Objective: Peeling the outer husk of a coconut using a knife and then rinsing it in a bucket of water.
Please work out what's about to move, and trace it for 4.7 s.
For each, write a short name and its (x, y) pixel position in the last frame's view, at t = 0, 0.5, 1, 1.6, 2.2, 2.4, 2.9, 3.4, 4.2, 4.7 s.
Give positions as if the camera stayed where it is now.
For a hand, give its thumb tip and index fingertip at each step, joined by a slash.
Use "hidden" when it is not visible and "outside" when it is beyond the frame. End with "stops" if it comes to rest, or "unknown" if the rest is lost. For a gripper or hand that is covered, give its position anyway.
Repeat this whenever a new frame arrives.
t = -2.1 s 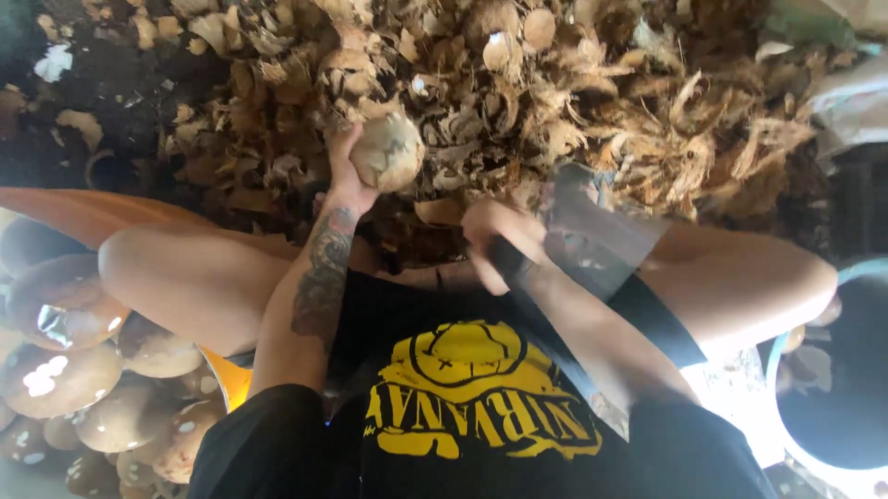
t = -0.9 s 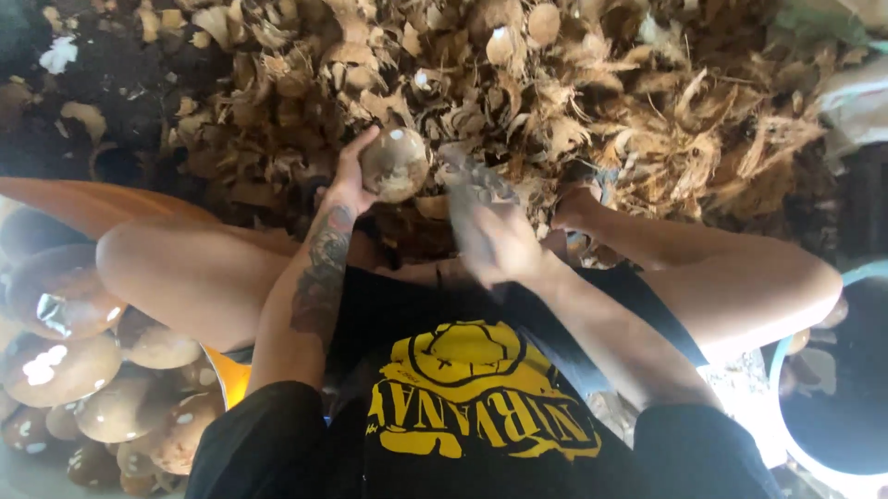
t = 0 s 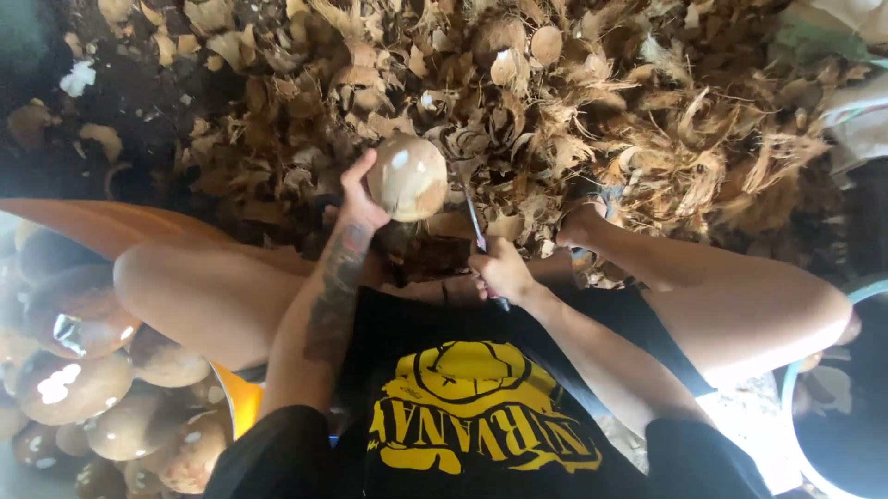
brown coconut with white spots: (408, 177) (397, 168) (405, 170) (404, 180) (404, 184) (398, 192) (412, 196) (401, 165) stops
large curved knife: (473, 222) (468, 233) (526, 242) (625, 299) (562, 311) (503, 233) (467, 221) (690, 235) (474, 228) (533, 225)
left hand: (373, 138)/(400, 134) (368, 140)/(390, 141) (376, 137)/(399, 142) (389, 154)/(382, 149) (380, 148)/(398, 152) (374, 136)/(391, 145) (397, 152)/(412, 162) (372, 133)/(391, 135) (361, 129)/(380, 128) (370, 123)/(386, 131)
right hand: (474, 260)/(474, 272) (472, 265)/(477, 271) (469, 273)/(466, 274) (479, 282)/(487, 284) (480, 262)/(482, 255) (491, 264)/(495, 266) (484, 266)/(485, 260) (487, 268)/(504, 270) (468, 254)/(475, 248) (467, 251)/(474, 228)

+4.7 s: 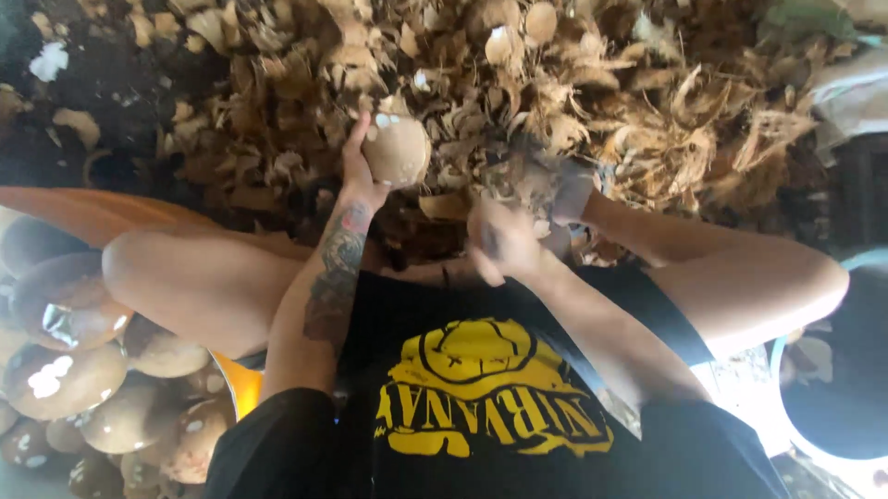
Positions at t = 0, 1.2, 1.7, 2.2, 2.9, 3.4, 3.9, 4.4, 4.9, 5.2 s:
brown coconut with white spots: (395, 150) (401, 161) (398, 156) (396, 146) (410, 151) (389, 131) (390, 139) (398, 152) (395, 154) (393, 141)
large curved knife: (534, 208) (459, 191) (556, 219) (445, 198) (462, 197) (475, 201) (481, 178) (478, 207) (455, 196) (448, 195)
left hand: (365, 109)/(380, 118) (385, 122)/(394, 126) (366, 126)/(384, 128) (361, 120)/(386, 115) (377, 127)/(398, 123) (350, 103)/(382, 93) (348, 105)/(378, 93) (351, 121)/(382, 109) (371, 133)/(387, 124) (361, 127)/(381, 115)
right hand: (469, 236)/(475, 213) (482, 237)/(483, 235) (477, 249)/(479, 259) (452, 259)/(455, 262) (468, 259)/(477, 271) (462, 301)/(473, 297) (475, 229)/(480, 257) (472, 239)/(477, 259) (454, 249)/(466, 253) (453, 263)/(451, 261)

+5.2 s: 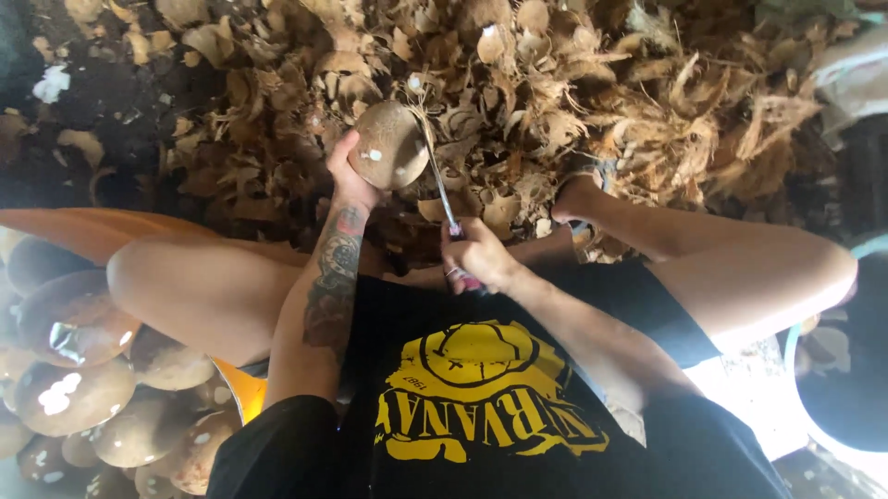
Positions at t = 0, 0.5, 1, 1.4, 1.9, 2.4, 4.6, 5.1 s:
brown coconut with white spots: (388, 144) (371, 148) (392, 167) (379, 154) (254, 95) outside hidden hidden
large curved knife: (444, 197) (544, 142) (452, 203) (506, 160) (437, 184) (245, 468) (307, 489) (309, 486)
left hand: (356, 131)/(376, 118) (312, 144)/(390, 110) (346, 142)/(381, 132) (339, 137)/(388, 130) (178, 120)/(270, 60) outside unknown
right hand: (452, 265)/(450, 263) (459, 244)/(467, 235) (464, 251)/(467, 249) (487, 231)/(479, 236) (458, 274)/(455, 265) (352, 482)/(359, 468) (363, 452)/(364, 448) (362, 450)/(363, 446)

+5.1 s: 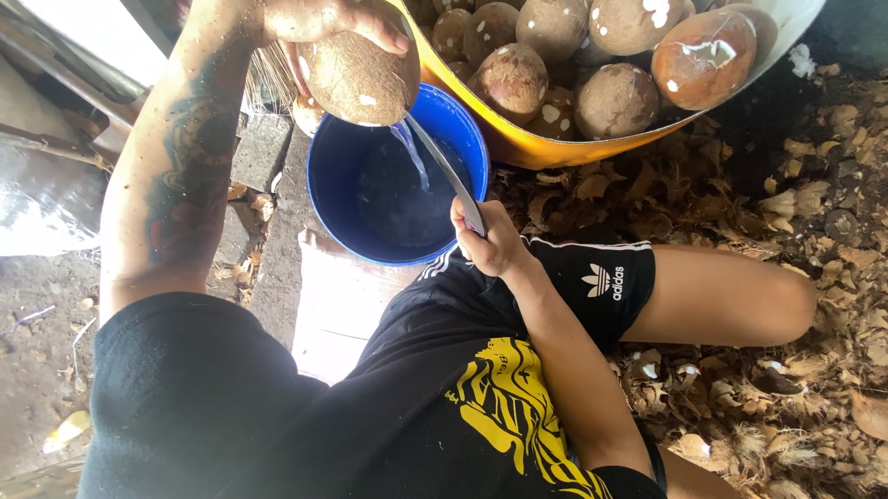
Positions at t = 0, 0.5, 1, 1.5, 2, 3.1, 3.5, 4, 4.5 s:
brown coconut with white spots: hidden (356, 70) (439, 32) (864, 298) (728, 392) (714, 364) (720, 364) (726, 357) (739, 366)
large curved knife: (450, 176) (447, 174) (619, 158) (770, 415) (682, 399) (676, 375) (716, 478) (743, 398) (670, 442)
right hand: (458, 235)/(462, 239) (456, 226)/(462, 236) (532, 233)/(546, 240) (703, 432)/(732, 432) (639, 432)/(669, 425) (650, 393)/(657, 397) (718, 455)/(697, 449) (705, 391)/(767, 414) (742, 445)/(699, 420)

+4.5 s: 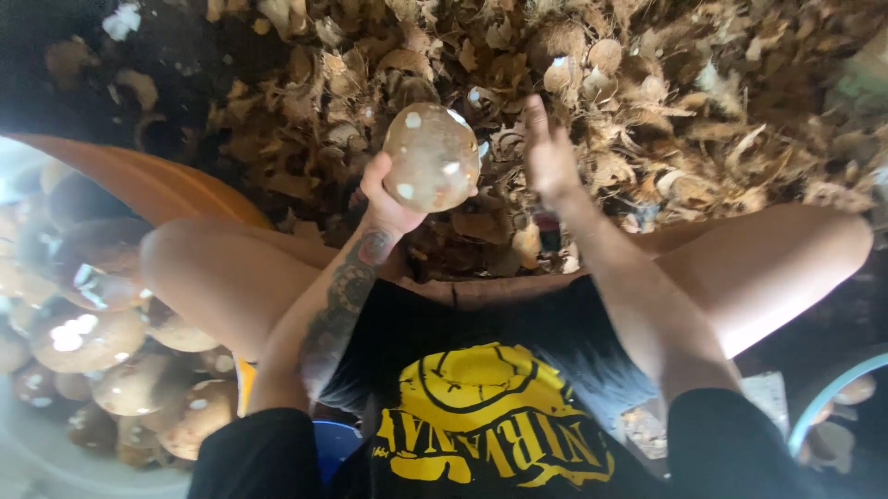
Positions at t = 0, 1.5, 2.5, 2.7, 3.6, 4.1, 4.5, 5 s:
brown coconut with white spots: (430, 157) (432, 155) (432, 145) (440, 155) (429, 153) (434, 155) (442, 171) (437, 154)
large curved knife: (542, 173) (459, 149) (469, 159) (527, 208) (486, 189) (455, 174) (562, 180) (451, 182)
left hand: (379, 141)/(427, 121) (405, 121)/(442, 122) (412, 137)/(436, 119) (401, 141)/(431, 124) (385, 135)/(421, 117) (402, 141)/(435, 133) (399, 166)/(441, 140) (395, 139)/(436, 127)
right hand: (526, 113)/(516, 129) (478, 169)/(486, 114) (467, 200)/(475, 136) (511, 127)/(493, 148) (485, 125)/(495, 133) (451, 213)/(460, 143) (545, 109)/(544, 74) (451, 224)/(459, 144)

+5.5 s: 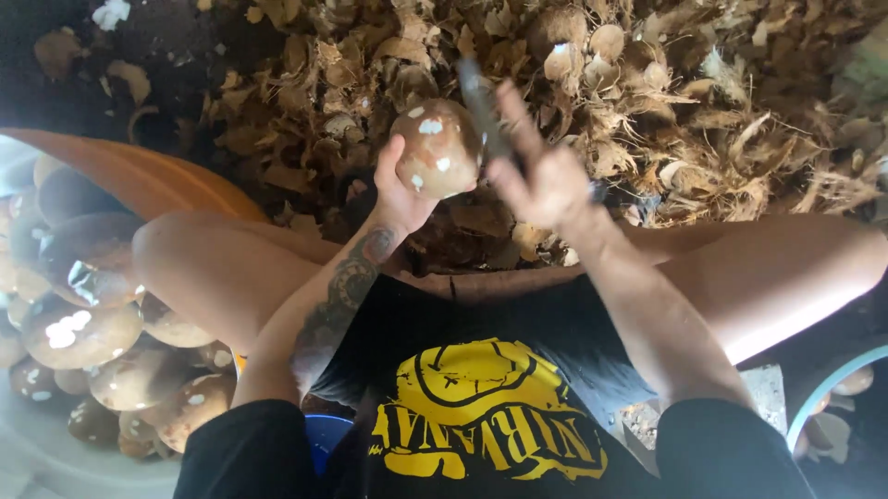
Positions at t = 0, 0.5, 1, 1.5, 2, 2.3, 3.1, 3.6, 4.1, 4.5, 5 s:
brown coconut with white spots: (437, 148) (426, 158) (426, 146) (430, 167) (435, 222) (395, 165) (415, 152) (427, 145) (426, 149) (427, 139) (427, 134)
large curved knife: (488, 125) (567, 178) (455, 189) (547, 145) (466, 170) (478, 158) (505, 158) (526, 251) (526, 251) (526, 251) hidden
left hand: (396, 139)/(442, 120) (375, 150)/(443, 123) (378, 118)/(420, 113) (386, 136)/(423, 114) (460, 248)/(476, 161) (421, 167)/(378, 81) (413, 175)/(409, 107) (401, 111)/(421, 99) (409, 117)/(424, 104) (430, 139)/(417, 96) (433, 138)/(409, 94)
right hand: (493, 156)/(506, 93) (546, 87)/(557, 69) (457, 230)/(458, 157) (513, 117)/(534, 105) (467, 205)/(482, 138) (472, 185)/(493, 127) (501, 201)/(501, 158) (449, 157)/(462, 98) (439, 162)/(448, 112) (458, 162)/(472, 137) (464, 159)/(482, 121)

